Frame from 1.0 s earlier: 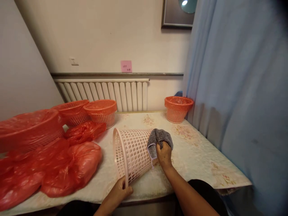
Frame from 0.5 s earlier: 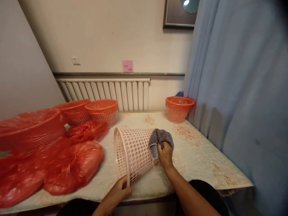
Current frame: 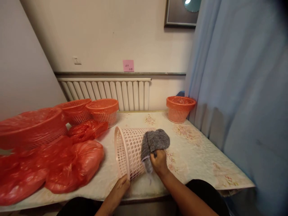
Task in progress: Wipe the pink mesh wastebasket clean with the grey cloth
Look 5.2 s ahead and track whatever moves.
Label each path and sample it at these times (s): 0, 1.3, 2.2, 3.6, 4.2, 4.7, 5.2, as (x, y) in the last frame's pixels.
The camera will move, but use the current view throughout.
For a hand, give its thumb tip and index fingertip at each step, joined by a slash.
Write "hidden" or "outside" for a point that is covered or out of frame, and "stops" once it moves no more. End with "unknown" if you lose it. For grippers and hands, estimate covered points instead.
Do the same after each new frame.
grey cloth: (155, 143) (153, 143) (156, 141) (163, 137) (158, 143) (154, 142) (145, 152)
left hand: (131, 178)/(138, 174) (128, 159)/(136, 163) (125, 151)/(136, 153) (128, 154)/(137, 156) (128, 160)/(135, 166) (127, 153)/(135, 157) (124, 149)/(133, 150)
right hand: (153, 153)/(152, 156) (154, 149)/(152, 149) (157, 145)/(155, 147) (164, 141)/(163, 143) (155, 151)/(153, 154) (154, 148)/(153, 148) (141, 165)/(140, 162)

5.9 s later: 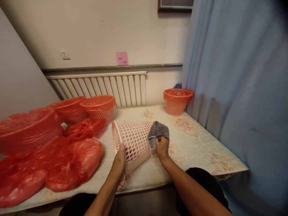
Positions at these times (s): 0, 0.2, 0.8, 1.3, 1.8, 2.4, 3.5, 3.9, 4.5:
pink mesh wastebasket: (134, 144) (136, 146) (134, 147) (132, 148) (133, 149) (135, 146) (133, 146) (138, 147) (140, 146)
grey cloth: (158, 132) (143, 147) (153, 136) (157, 134) (147, 140) (137, 152) (156, 133) (159, 131) (141, 150)
left hand: (124, 144)/(134, 143) (124, 144)/(133, 142) (131, 147)/(140, 150) (133, 152)/(136, 158) (122, 149)/(131, 152) (119, 145)/(128, 144) (126, 159)/(132, 162) (126, 149)/(134, 151) (125, 147)/(133, 145)
right hand: (158, 137)/(156, 139) (140, 161)/(138, 158) (153, 142)/(151, 143) (155, 140)/(153, 143) (148, 148)/(146, 145) (135, 168)/(133, 165) (157, 137)/(157, 140) (160, 135)/(159, 136) (135, 167)/(131, 161)

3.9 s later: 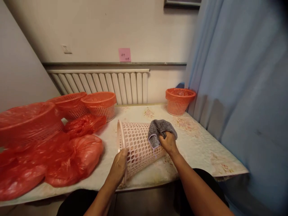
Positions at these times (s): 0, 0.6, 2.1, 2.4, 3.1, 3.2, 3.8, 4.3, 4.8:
grey cloth: (161, 130) (142, 149) hidden (143, 152) (144, 151) (144, 150) (160, 135) (153, 136) (147, 144)
left hand: (128, 147)/(136, 150) (126, 145)/(134, 143) unknown
right hand: (162, 134)/(160, 135) (136, 165)/(132, 159) unknown

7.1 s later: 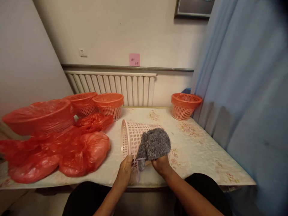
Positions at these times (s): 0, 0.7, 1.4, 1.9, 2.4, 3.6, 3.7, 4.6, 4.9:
pink mesh wastebasket: (141, 144) (141, 152) (139, 151) (139, 147) (139, 147) (138, 147) (138, 146) (139, 151) (138, 149)
grey cloth: (154, 145) (173, 148) (163, 149) (153, 154) hidden (169, 148) (166, 152) (165, 149) (165, 148)
left hand: (131, 153)/(139, 156) (129, 161)/(139, 164) (128, 158)/(138, 158) (128, 151)/(138, 151) (130, 153)/(139, 156) (132, 153)/(140, 156) (132, 151)/(141, 153) (133, 170)/(141, 170) (131, 163)/(141, 163)
right hand: (154, 156)/(149, 150) (171, 153)/(169, 152) (160, 158)/(157, 151) (148, 167)/(146, 159) unknown

